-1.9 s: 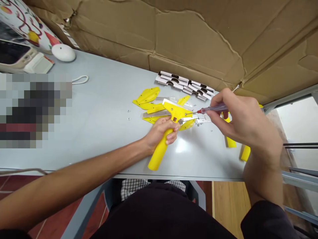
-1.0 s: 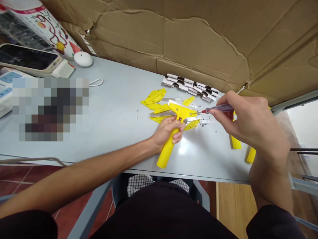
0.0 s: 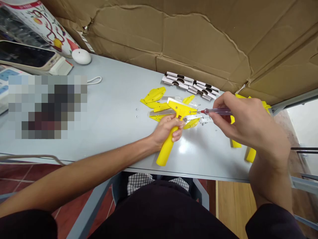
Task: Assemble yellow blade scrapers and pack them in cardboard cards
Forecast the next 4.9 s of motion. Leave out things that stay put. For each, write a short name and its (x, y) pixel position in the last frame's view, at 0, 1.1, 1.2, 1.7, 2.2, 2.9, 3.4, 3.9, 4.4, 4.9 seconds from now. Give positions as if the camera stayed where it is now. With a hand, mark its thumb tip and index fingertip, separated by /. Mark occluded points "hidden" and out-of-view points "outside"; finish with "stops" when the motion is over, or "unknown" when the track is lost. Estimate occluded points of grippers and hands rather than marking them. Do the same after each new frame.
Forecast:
clear-handled screwdriver with red collar: (215, 112) (215, 110) (216, 111) (216, 111) (216, 112) (215, 114) (216, 114) (215, 120) (219, 126) (220, 127)
left hand: (186, 124)/(179, 126) (186, 125)/(179, 126) (186, 126)/(179, 127) (186, 126)/(180, 127) (186, 126)/(180, 127) (187, 128)/(180, 126) (187, 128)/(180, 125) (175, 102)/(182, 115) (167, 94)/(183, 110) (170, 96)/(185, 110)
right hand: (213, 113)/(212, 109) (212, 113)/(214, 110) (211, 112)/(217, 109) (213, 114)/(212, 110) (213, 114)/(213, 109) (212, 114)/(215, 115) (214, 115)/(216, 117) (214, 121)/(207, 120) (216, 130)/(209, 127) (218, 130)/(210, 126)

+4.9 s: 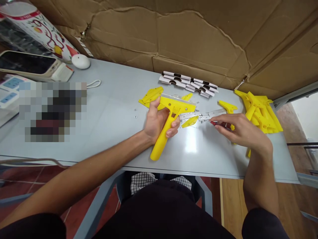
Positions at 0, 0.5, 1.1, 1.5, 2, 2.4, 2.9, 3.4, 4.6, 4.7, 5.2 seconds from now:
yellow blade scraper: (169, 123) (171, 123) (173, 123) (174, 126) (173, 129) (174, 129) (173, 128) (175, 128) (196, 100) (187, 106) (164, 120)
clear-handled screwdriver with red collar: (219, 123) (219, 117) (212, 116) (211, 116) (207, 115) (206, 113) (205, 111) (212, 117) (213, 130) (212, 130) (206, 129)
left hand: (165, 94)/(182, 107) (167, 94)/(179, 112) (173, 101)/(177, 116) (182, 121)/(178, 124) (183, 122)/(179, 126) (183, 123)/(179, 125) (182, 121)/(178, 126) (184, 121)/(179, 125) (207, 86)/(195, 72) (199, 99)/(188, 81) (172, 118)/(171, 101)
right hand: (216, 127)/(209, 123) (216, 120)/(208, 115) (211, 119)/(202, 113) (211, 119)/(205, 115) (202, 114)/(203, 115) unknown

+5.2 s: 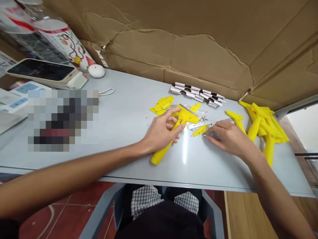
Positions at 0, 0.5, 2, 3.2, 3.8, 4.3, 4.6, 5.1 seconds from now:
clear-handled screwdriver with red collar: (217, 138) (217, 149) stops
left hand: (185, 126)/(182, 110) (182, 128)/(184, 112) (184, 132)/(180, 131) (184, 133)/(176, 132) (184, 133)/(176, 132) (184, 133)/(177, 132) (184, 131)/(180, 128) (182, 131)/(190, 120)
right hand: (209, 136)/(209, 135) (197, 131)/(195, 132) (203, 121)/(201, 122) (195, 124)/(194, 125) (195, 124)/(194, 126) (196, 122)/(197, 121) (194, 124)/(201, 119) (197, 123)/(203, 119)

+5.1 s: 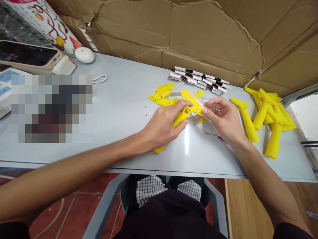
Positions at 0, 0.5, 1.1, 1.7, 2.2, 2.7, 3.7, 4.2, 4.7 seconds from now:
yellow blade scraper: (183, 116) (185, 112) (186, 128) (184, 126) (184, 128) (186, 129) (187, 132) (185, 131) (185, 129)
left hand: (184, 120)/(192, 107) (183, 120)/(195, 109) (197, 123)/(200, 109) (193, 117)/(191, 110) (193, 118)/(190, 111) (197, 120)/(190, 115) (199, 126)/(194, 120) (194, 121)/(191, 116) (192, 117)/(187, 113)
right hand: (201, 110)/(207, 106) (203, 113)/(207, 107) (204, 113)/(205, 108) (216, 120)/(215, 121) (215, 116)/(213, 119) (196, 112)/(195, 112) (195, 115)/(199, 111) (214, 131)/(213, 126) (226, 140)/(222, 136)

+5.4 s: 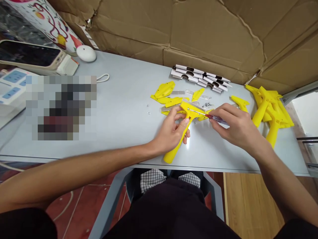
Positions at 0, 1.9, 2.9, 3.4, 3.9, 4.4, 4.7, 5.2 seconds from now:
clear-handled screwdriver with red collar: (213, 118) (207, 108) (209, 105) (212, 106) (214, 106) (216, 107) (216, 107) (211, 105)
right hand: (212, 119)/(208, 117) (218, 108)/(209, 116) (212, 105)/(213, 107) unknown

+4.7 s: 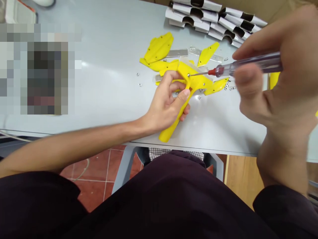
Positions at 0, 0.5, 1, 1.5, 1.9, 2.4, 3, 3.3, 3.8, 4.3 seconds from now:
clear-handled screwdriver with red collar: (236, 68) (229, 65) (223, 84) (231, 79) (230, 78) (230, 79) (235, 77) (233, 79) (233, 82) (238, 76)
left hand: (202, 88)/(187, 83) (196, 90)/(187, 82) (194, 88)/(185, 83) (192, 89)/(186, 85) (192, 89)/(184, 85) (193, 89)/(186, 86) (193, 90)/(187, 86) (193, 91)/(186, 87) (195, 91)/(193, 86) (195, 91)/(189, 89)
right hand: (230, 66)/(227, 57) (230, 71)/(215, 55) (218, 87)/(221, 84) (229, 80)/(229, 78) (228, 83)/(231, 76) (229, 83)/(224, 82) (227, 83)/(242, 77) (232, 85)/(235, 75) (233, 82)/(233, 83) (243, 78)/(236, 71)

